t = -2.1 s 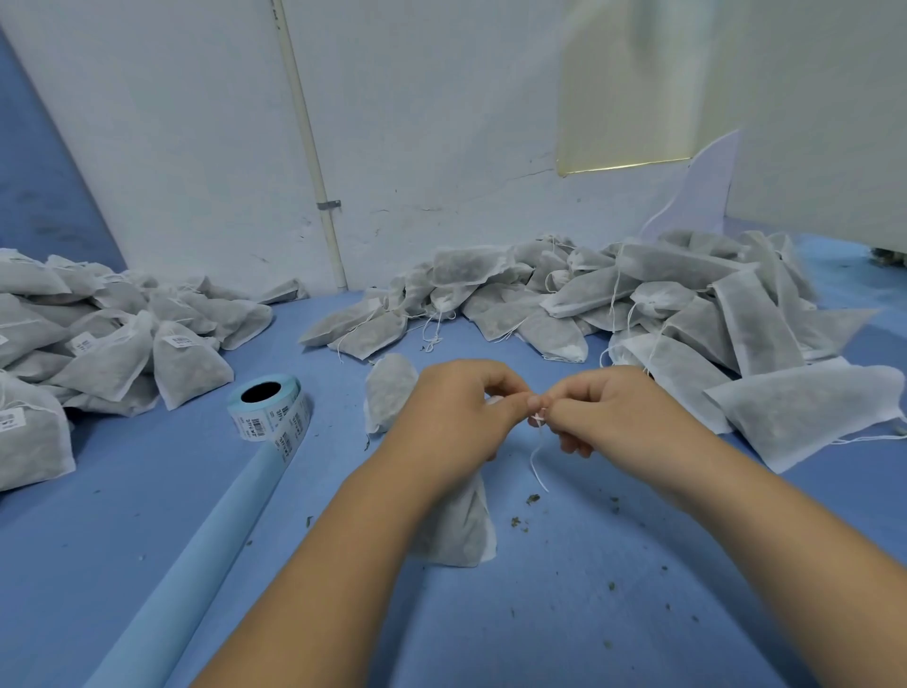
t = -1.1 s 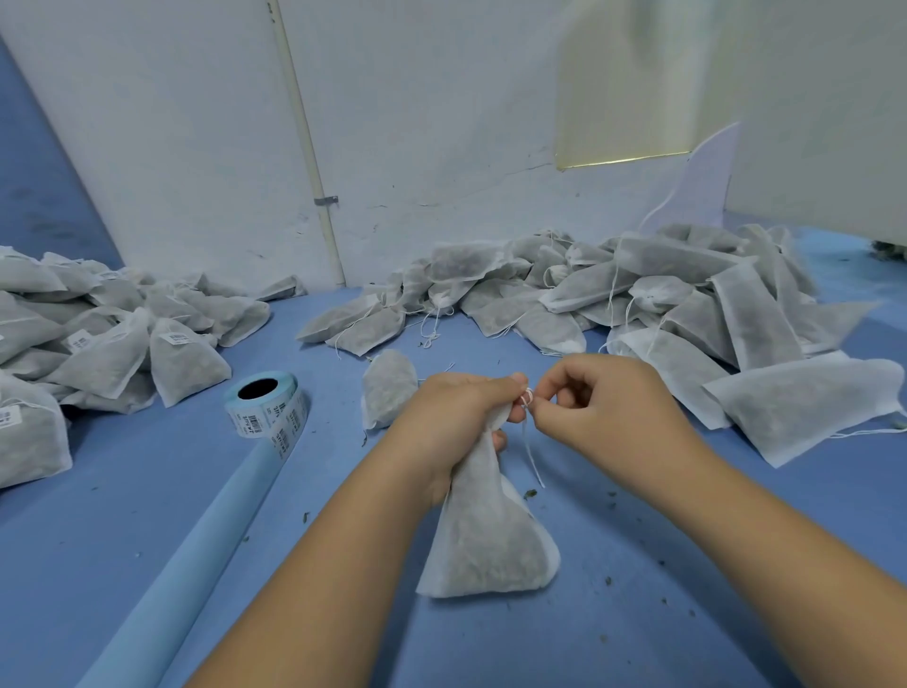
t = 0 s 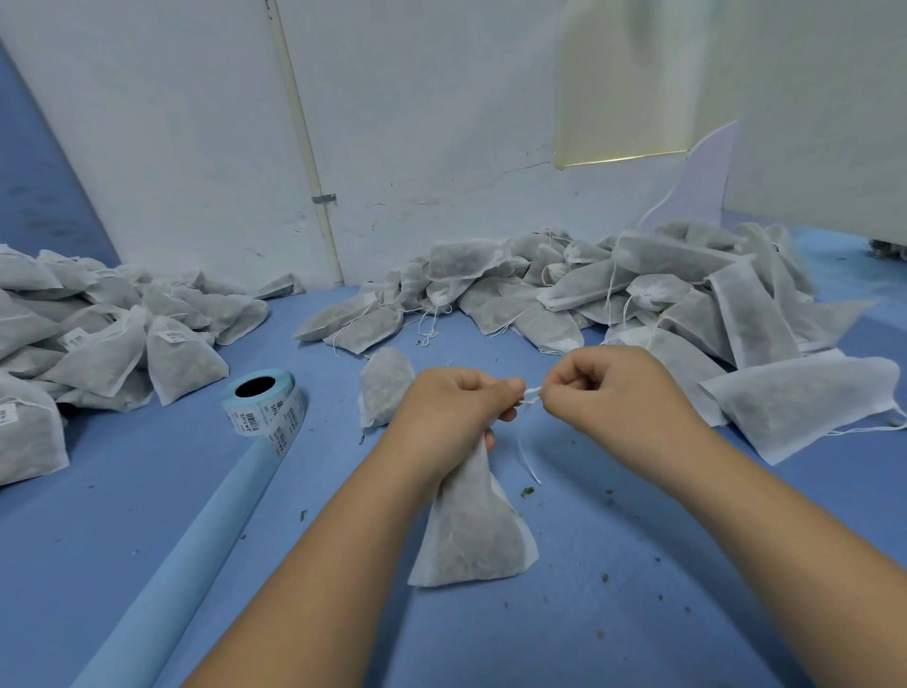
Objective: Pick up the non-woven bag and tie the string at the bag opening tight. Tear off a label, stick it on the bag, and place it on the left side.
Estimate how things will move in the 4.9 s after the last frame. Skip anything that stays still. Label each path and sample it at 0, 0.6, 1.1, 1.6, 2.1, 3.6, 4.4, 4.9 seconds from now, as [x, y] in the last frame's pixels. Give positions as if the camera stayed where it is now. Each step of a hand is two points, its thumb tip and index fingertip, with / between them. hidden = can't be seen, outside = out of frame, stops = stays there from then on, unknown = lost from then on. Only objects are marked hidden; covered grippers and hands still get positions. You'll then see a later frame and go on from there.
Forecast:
white non-woven drawstring bag: [472, 522] [462, 513] [442, 495] [440, 486] [472, 475] [261, 370] [218, 449] [218, 449]
left hand: [523, 377]/[523, 406] [522, 372]/[526, 403] [496, 364]/[497, 388] [509, 381]/[501, 394] [492, 398]/[457, 423] [242, 366]/[262, 340] [201, 444]/[240, 425] [206, 440]/[247, 420]
right hand: [544, 392]/[547, 407] [552, 347]/[576, 358] [570, 382]/[576, 386] [590, 366]/[602, 375] [588, 335]/[617, 346] [455, 423]/[415, 436] [268, 438]/[272, 442] [268, 429]/[270, 442]

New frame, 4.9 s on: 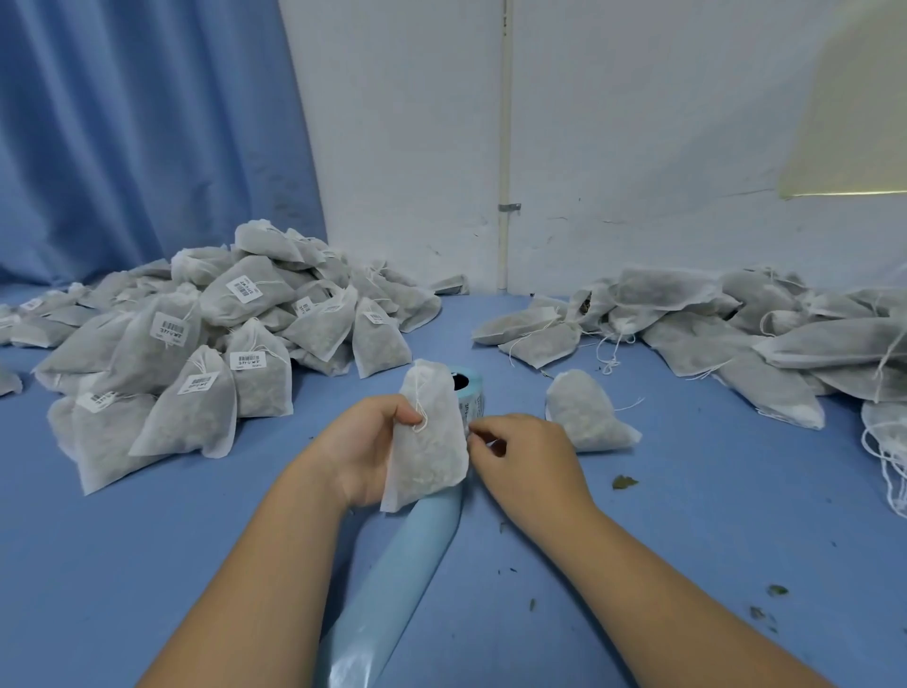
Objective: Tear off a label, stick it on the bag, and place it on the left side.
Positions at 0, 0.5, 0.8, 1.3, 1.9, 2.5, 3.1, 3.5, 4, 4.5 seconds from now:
white non-woven drawstring bag: [427, 437] [433, 441] [438, 443] [437, 443] [438, 443] [441, 445] [507, 400] [583, 481] [608, 507] [593, 513]
white barcode label: hidden hidden hidden hidden hidden hidden [570, 416] [661, 436] [640, 452] hidden
left hand: [420, 427]/[452, 416] [429, 430]/[456, 426] [431, 432]/[460, 426] [430, 434]/[455, 429] [432, 435]/[458, 432] [435, 437]/[459, 435] [495, 392]/[508, 371] [574, 467]/[584, 452] [604, 485]/[594, 465] [610, 468]/[598, 453]
right hand: [474, 430]/[469, 442] [472, 434]/[478, 461] [478, 434]/[480, 458] [477, 439]/[479, 464] [474, 435]/[471, 451] [491, 440]/[482, 455] [591, 423]/[581, 438] [698, 440]/[682, 454] [659, 452]/[670, 474] [616, 477]/[605, 482]

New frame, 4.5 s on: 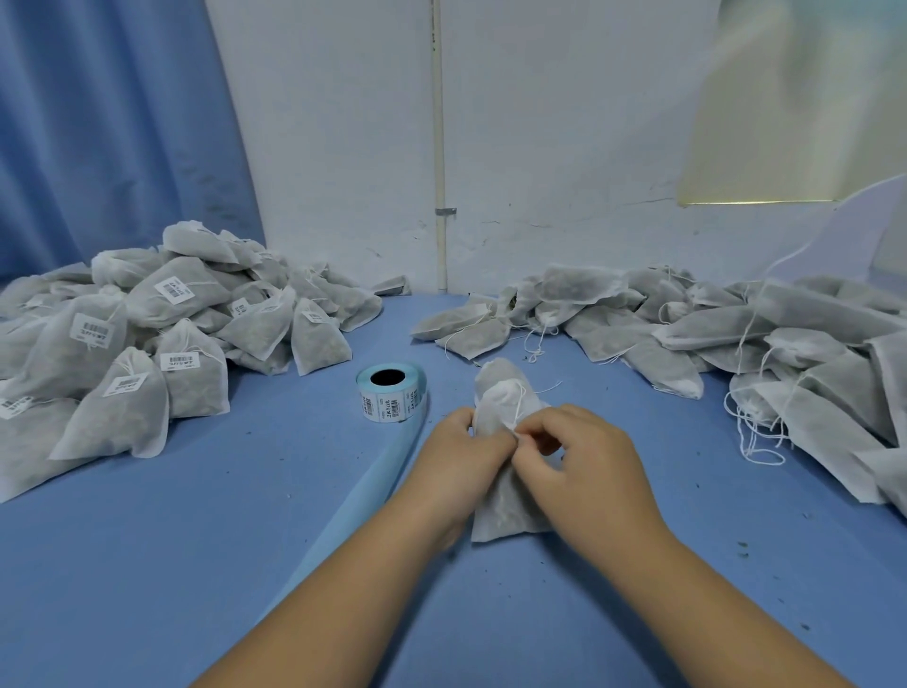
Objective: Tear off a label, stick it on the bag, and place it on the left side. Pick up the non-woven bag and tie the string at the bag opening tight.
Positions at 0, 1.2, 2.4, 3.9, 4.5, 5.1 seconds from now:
white non-woven drawstring bag: [505, 475] [502, 465] [497, 472] [362, 275] stops
white barcode label: hidden [497, 436] [488, 440] [372, 273] stops
left hand: [520, 436]/[512, 425] [500, 424]/[539, 424] [503, 409]/[523, 433] [371, 310]/[387, 314] [603, 357]/[611, 359] [660, 427]/[688, 422]
right hand: [521, 441]/[512, 446] [502, 468]/[483, 442] [513, 460]/[509, 459] [400, 299]/[391, 300] [648, 408]/[619, 393] [794, 452]/[835, 427]

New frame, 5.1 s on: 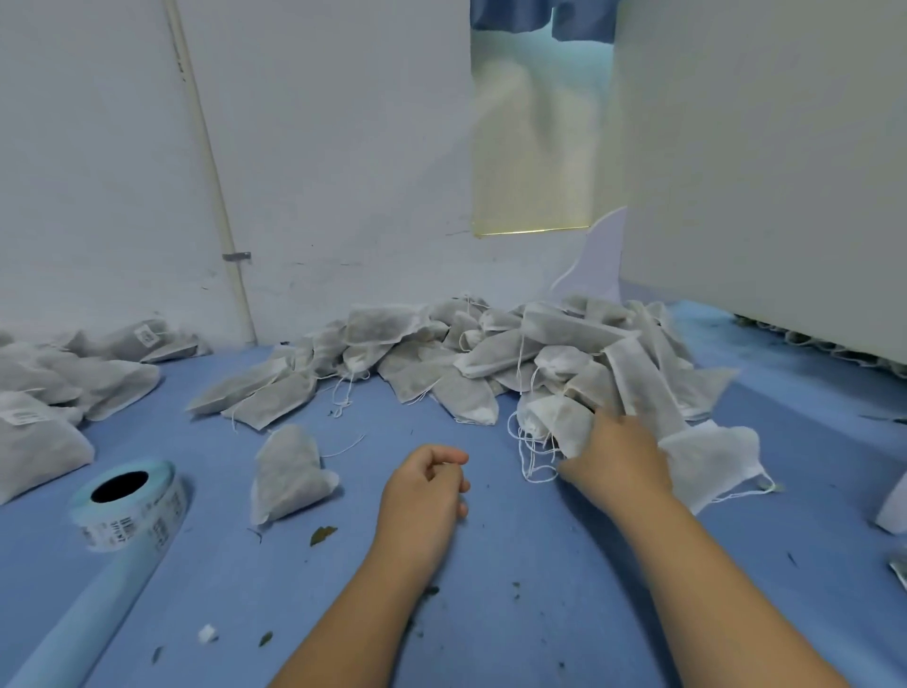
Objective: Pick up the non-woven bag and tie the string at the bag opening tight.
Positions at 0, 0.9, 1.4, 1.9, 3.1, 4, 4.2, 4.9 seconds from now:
white non-woven drawstring bag: [578, 430] [451, 457] [418, 433] [407, 455] [413, 494] [413, 539] [464, 562] [444, 563]
left hand: [444, 472]/[466, 462] [428, 414]/[448, 419] [428, 420]/[422, 414] [404, 463]/[416, 426] [458, 499]/[445, 462] [528, 440]/[522, 512] [514, 453]/[508, 506] [506, 483]/[521, 517]
right hand: [564, 462]/[591, 431] [455, 468]/[445, 457] [472, 412]/[458, 408] [482, 445]/[461, 458] [497, 406]/[576, 421] [556, 372]/[614, 400] [556, 373]/[610, 399] [545, 376]/[591, 409]

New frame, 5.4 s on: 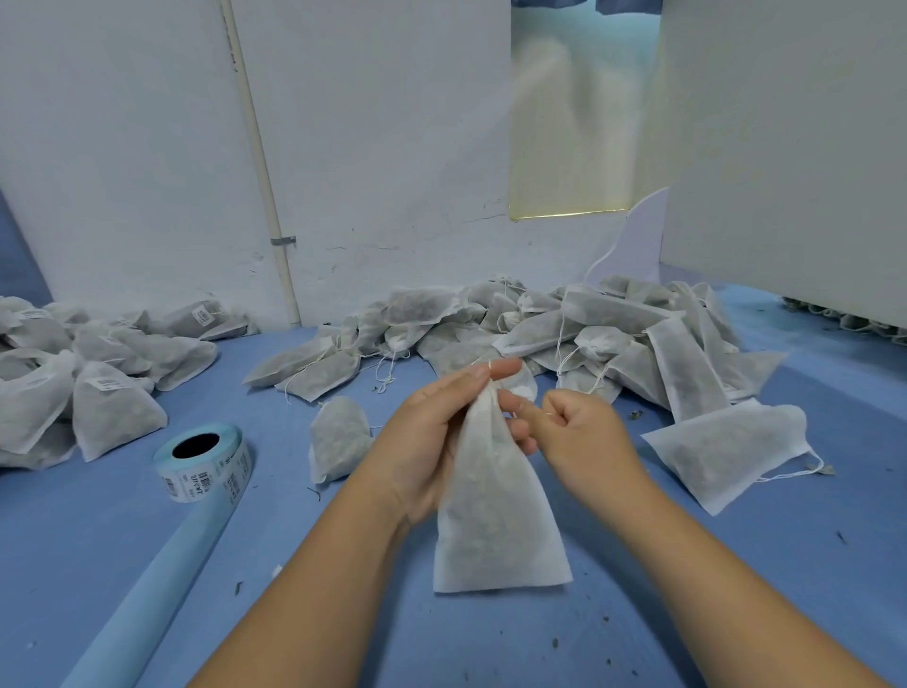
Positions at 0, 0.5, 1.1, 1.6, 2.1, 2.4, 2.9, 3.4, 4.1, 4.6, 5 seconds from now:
white non-woven drawstring bag: [496, 508] [475, 506] [435, 529] [449, 508] [445, 532] [461, 543] [441, 532] [441, 545] [433, 551] [417, 550] [413, 544]
left hand: [496, 373]/[527, 371] [477, 363]/[507, 365] [502, 382]/[512, 396] [484, 376]/[497, 381] [563, 448]/[566, 476] [538, 399]/[544, 432] [484, 386]/[489, 408] [490, 407]/[492, 433] [507, 428]/[497, 454] [503, 432]/[501, 457] [511, 436]/[495, 451]
right hand: [513, 399]/[567, 430] [477, 426]/[551, 449] [513, 396]/[573, 433] [473, 434]/[551, 454] [566, 381]/[610, 404] [529, 417]/[538, 446] [549, 400]/[507, 390] [501, 416]/[506, 404] [502, 441]/[502, 422] [503, 449]/[506, 434] [515, 447]/[516, 435]

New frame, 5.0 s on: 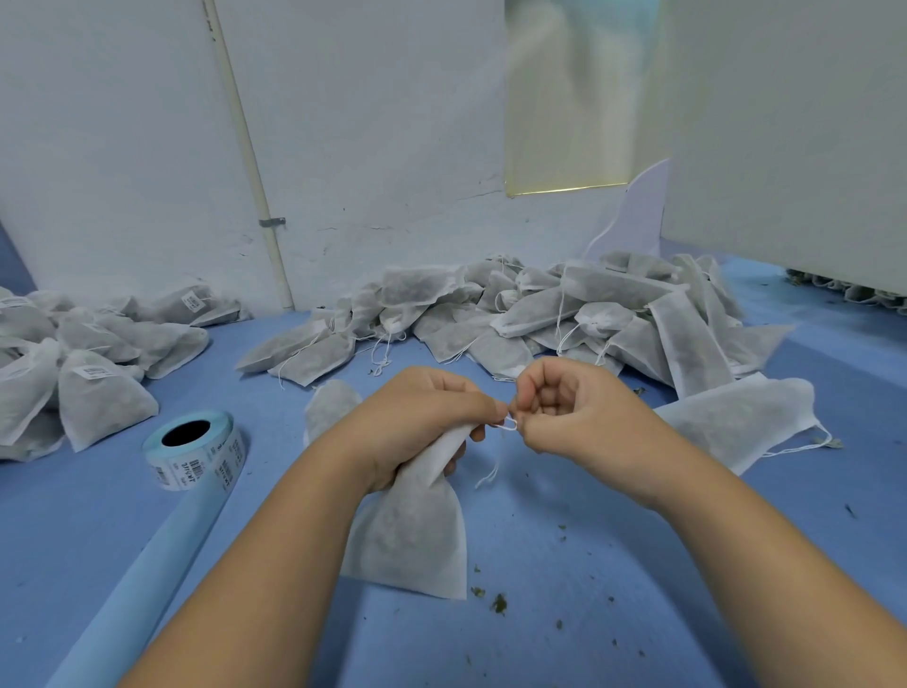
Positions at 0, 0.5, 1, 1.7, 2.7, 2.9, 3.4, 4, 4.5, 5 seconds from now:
white non-woven drawstring bag: [411, 528] [419, 513] [420, 514] [417, 497] [450, 525] [447, 519] [442, 517] [429, 516] [429, 510] [427, 509]
left hand: [511, 415]/[495, 431] [515, 391]/[499, 414] [517, 391]/[499, 422] [510, 398]/[500, 416] [508, 376]/[493, 417] [504, 368]/[492, 417] [518, 372]/[516, 406] [515, 410]/[508, 423] [513, 407]/[511, 414] [500, 392]/[509, 415]
right hand: [515, 427]/[516, 414] [510, 412]/[502, 394] [513, 411]/[495, 410] [500, 420]/[527, 439] [510, 405]/[506, 416] [508, 401]/[495, 413] [516, 399]/[514, 414] [526, 402]/[528, 416] [541, 391]/[558, 397] [552, 383]/[572, 387]

